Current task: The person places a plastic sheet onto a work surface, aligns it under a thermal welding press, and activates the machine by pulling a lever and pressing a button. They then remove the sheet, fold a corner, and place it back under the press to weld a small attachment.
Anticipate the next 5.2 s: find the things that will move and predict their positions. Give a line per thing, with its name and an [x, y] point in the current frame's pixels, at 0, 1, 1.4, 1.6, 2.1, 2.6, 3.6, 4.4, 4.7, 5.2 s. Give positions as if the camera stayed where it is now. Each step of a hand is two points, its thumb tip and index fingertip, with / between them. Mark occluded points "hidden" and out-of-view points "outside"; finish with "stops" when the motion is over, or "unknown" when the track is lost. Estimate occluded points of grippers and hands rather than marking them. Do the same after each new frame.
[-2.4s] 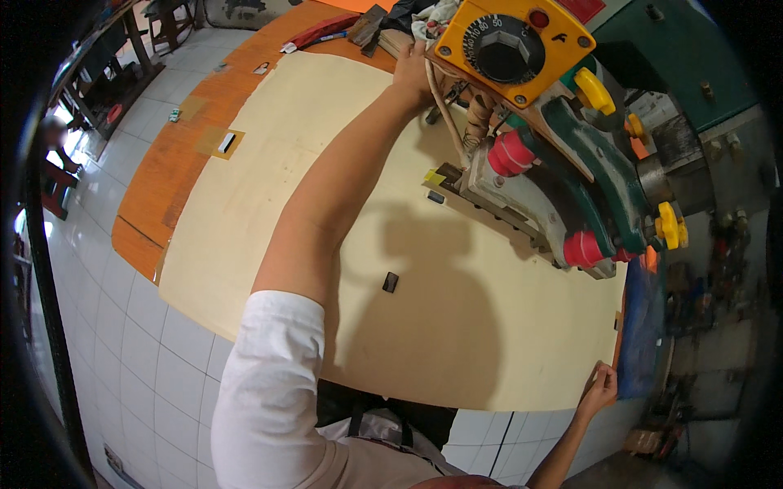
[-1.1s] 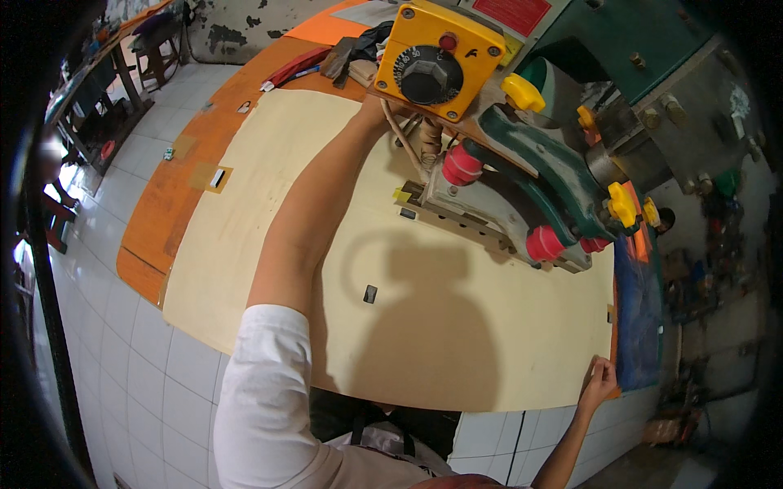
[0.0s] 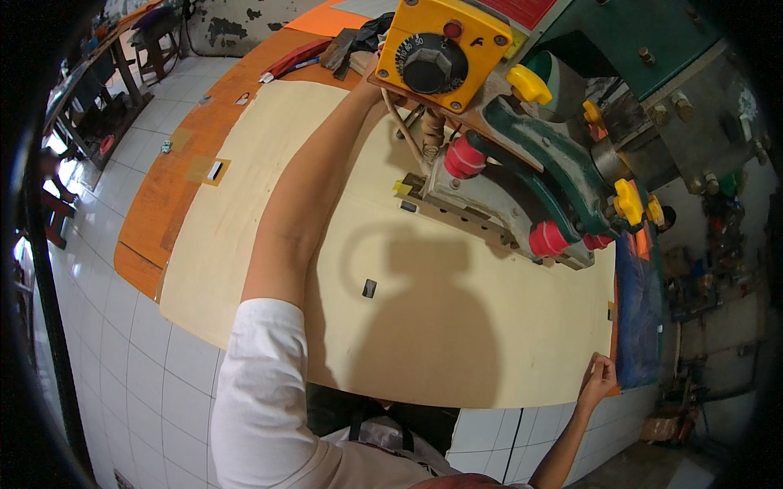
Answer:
left hand: [407, 70]/[415, 57] [387, 169]/[395, 163] [364, 184]/[388, 179] [317, 195]/[350, 172] [321, 285]/[326, 238] [255, 343]/[266, 341] [367, 310]/[361, 267] [328, 297]/[302, 256] [338, 292]/[315, 245] [343, 177]/[330, 143]
right hand: [600, 358]/[596, 358] [600, 353]/[594, 355] [597, 353]/[592, 354] [598, 350]/[592, 351] [596, 351]/[594, 349] [597, 349]/[594, 347] [478, 350]/[494, 319] [565, 343]/[580, 327] [568, 346]/[582, 332] [571, 347]/[584, 333]

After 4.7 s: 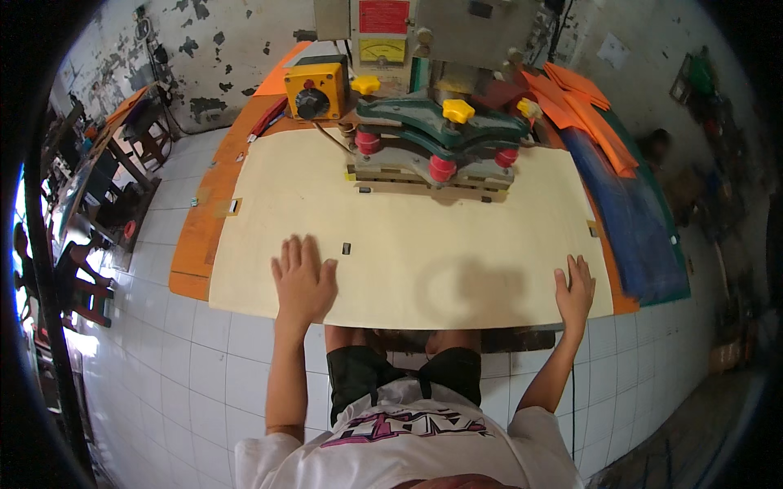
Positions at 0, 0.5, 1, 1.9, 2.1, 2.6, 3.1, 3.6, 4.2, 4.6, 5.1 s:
clear plastic sheet: hidden hidden hidden hidden hidden [635, 227] [634, 222] [633, 222] [634, 225] [634, 218] [651, 194]
left hand: [330, 262]/[308, 234] [321, 188]/[307, 168] [290, 150]/[271, 140] [298, 157]/[279, 148] unknown
right hand: [559, 272]/[571, 256] [563, 273]/[574, 257] [565, 275]/[575, 261] [658, 246]/[671, 245] [669, 255]/[679, 261] [667, 277]/[673, 282] [671, 277]/[673, 281] [670, 278]/[672, 281] [669, 275]/[670, 279] [684, 244]/[681, 250] [715, 211]/[714, 211]

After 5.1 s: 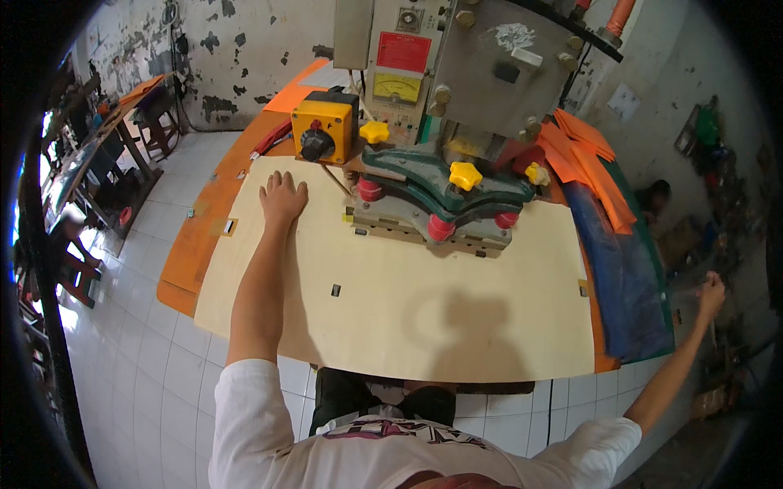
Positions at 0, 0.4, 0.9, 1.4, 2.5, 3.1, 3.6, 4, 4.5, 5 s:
clear plastic sheet: [648, 254] [654, 260] [462, 319] [475, 347] [415, 329] [413, 319] stops
left hand: [302, 185]/[285, 173] [295, 181]/[293, 177] [311, 303]/[316, 298] [394, 426]/[399, 375] [343, 390]/[350, 372] [327, 372]/[320, 365] [321, 377]/[314, 369] [320, 371]/[314, 363] [321, 369]/[315, 360] [328, 374]/[320, 362]
right hand: [710, 274]/[710, 273] [678, 316]/[681, 302] [513, 409]/[505, 401] [560, 414]/[555, 411] [489, 388]/[474, 396] [490, 384]/[482, 399] [485, 385]/[479, 398] [484, 384]/[478, 394] [487, 380]/[480, 389] [482, 388]/[475, 391]

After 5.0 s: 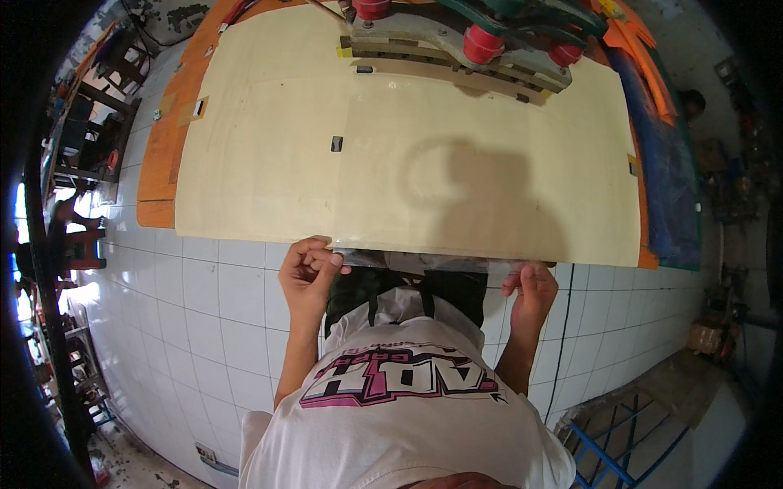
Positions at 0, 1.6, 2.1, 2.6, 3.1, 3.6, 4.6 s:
left hand: [337, 257]/[326, 242] [367, 84]/[342, 91] [373, 108]/[337, 102] [376, 99]/[339, 98] [364, 100]/[331, 94] stops
right hand: [525, 266]/[514, 268] [429, 265]/[417, 254] [506, 272]/[502, 261] [570, 254]/[573, 214] [537, 133]/[540, 126] [534, 129]/[542, 124] [532, 128]/[539, 123]

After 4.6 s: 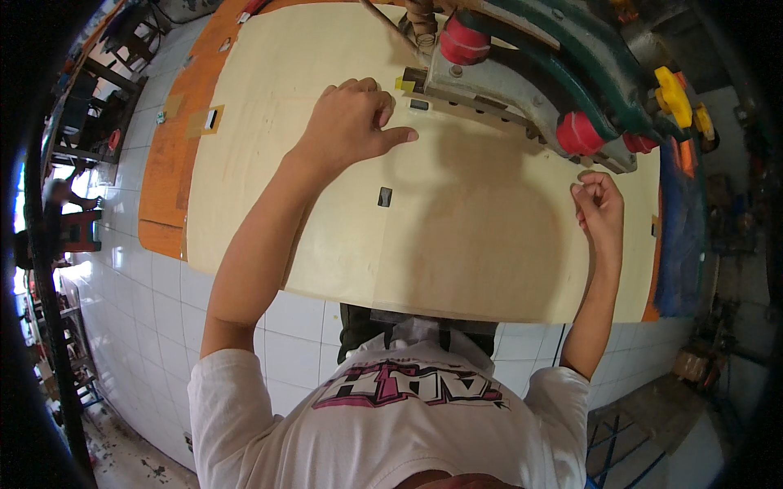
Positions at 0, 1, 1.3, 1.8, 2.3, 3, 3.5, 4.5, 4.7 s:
left hand: [409, 136]/[371, 123] [410, 136]/[370, 124] [408, 136]/[370, 124] [407, 147]/[398, 129] [404, 149]/[410, 123] stops

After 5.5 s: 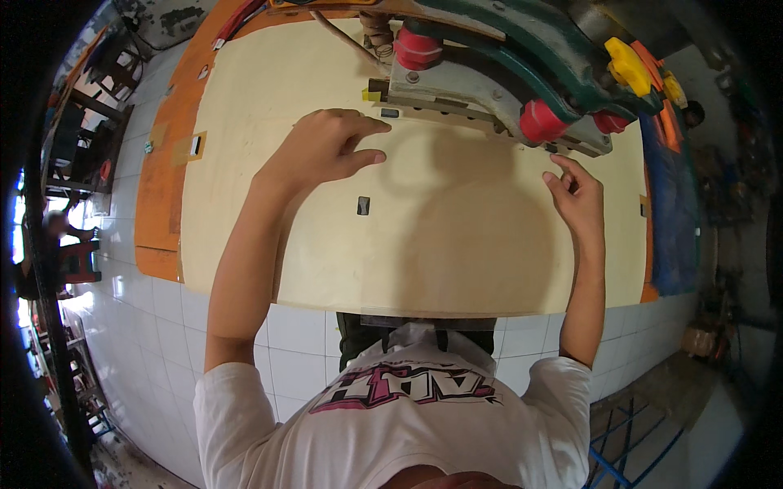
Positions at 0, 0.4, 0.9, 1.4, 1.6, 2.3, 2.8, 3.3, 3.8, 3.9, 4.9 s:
right hand: [546, 175]/[553, 159] [546, 176]/[553, 159] [546, 175]/[552, 160] [547, 176]/[552, 161] [546, 176]/[552, 161] [546, 176]/[552, 162] [547, 176]/[551, 161] [547, 176]/[552, 160] [547, 176]/[552, 161] [547, 175]/[553, 160] [554, 175]/[555, 177]

